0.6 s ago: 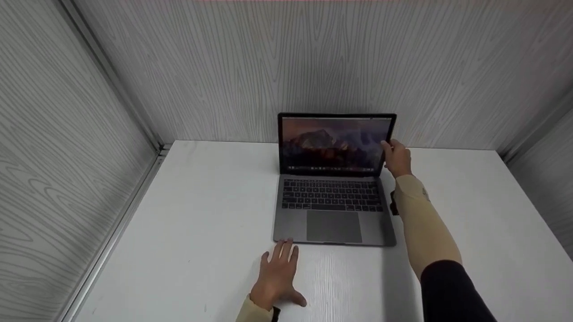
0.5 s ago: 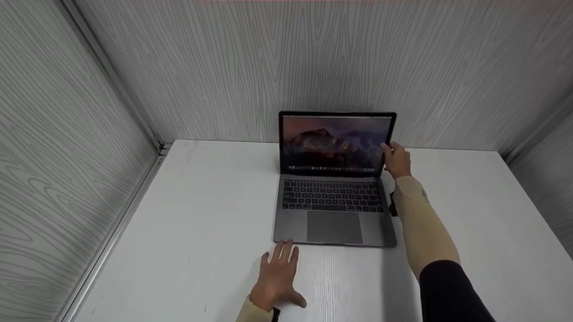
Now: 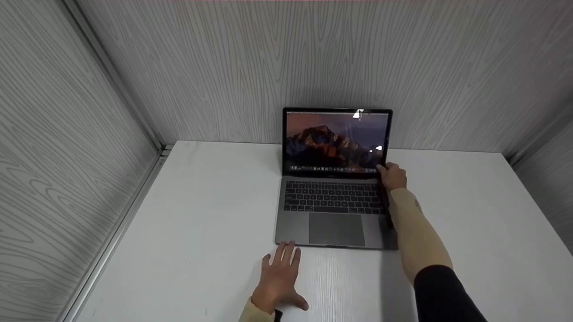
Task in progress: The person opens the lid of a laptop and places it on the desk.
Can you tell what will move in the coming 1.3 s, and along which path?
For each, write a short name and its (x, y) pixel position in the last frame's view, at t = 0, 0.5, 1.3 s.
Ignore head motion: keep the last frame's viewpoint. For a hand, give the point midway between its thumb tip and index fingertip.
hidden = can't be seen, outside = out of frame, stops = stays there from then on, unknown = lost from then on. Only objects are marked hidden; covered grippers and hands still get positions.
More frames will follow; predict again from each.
right hand: (378, 162) (376, 184) (382, 212)

